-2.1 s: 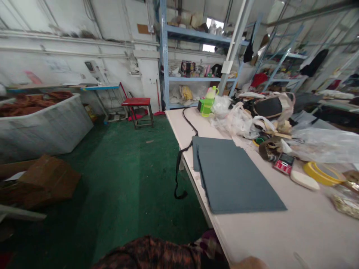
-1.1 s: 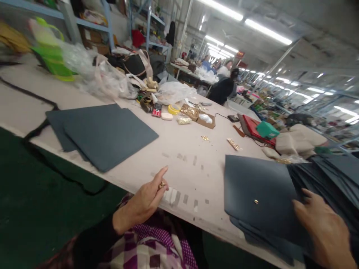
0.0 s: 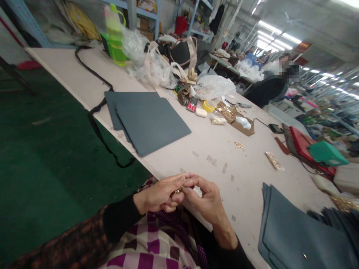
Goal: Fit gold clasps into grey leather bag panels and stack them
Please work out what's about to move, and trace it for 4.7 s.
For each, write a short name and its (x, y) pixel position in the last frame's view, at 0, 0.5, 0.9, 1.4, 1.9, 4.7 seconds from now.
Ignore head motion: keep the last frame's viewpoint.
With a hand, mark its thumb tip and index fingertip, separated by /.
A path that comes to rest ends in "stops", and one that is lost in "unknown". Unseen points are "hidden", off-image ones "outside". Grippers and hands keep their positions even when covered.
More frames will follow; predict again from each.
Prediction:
grey leather panel: (153, 124) (153, 124) (153, 124) (153, 124) (159, 159) (211, 178)
handful of gold clasps: (177, 192) (173, 183) (167, 180) (145, 180) (121, 180) hidden
left hand: (186, 176)/(196, 177) (181, 169)/(190, 177) (175, 166)/(186, 171) (160, 163)/(167, 164) (135, 171)/(138, 172) (182, 181)/(199, 171)
right hand: (186, 187)/(184, 189) (180, 180)/(179, 177) (174, 175)/(175, 167) (168, 146)/(165, 145) (174, 163)/(168, 164) (253, 140)/(250, 143)

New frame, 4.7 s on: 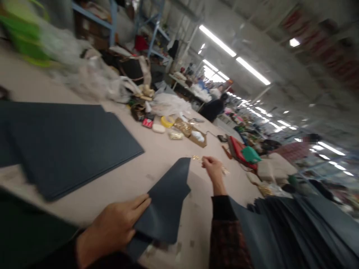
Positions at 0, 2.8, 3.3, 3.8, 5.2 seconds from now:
grey leather panel: (165, 205) (247, 239) stops
grey leather panel: (73, 152) (73, 152) (73, 152) (91, 198) (106, 215)

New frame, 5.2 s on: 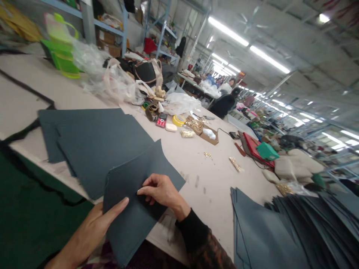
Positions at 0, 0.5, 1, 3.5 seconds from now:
grey leather panel: (137, 200) (168, 186) (153, 183) (176, 190)
gold clasp: (138, 192) (142, 191) (146, 190) hidden
right hand: (135, 192)/(142, 190) (156, 190)/(159, 192) (149, 189)/(148, 192) (213, 153)/(209, 156)

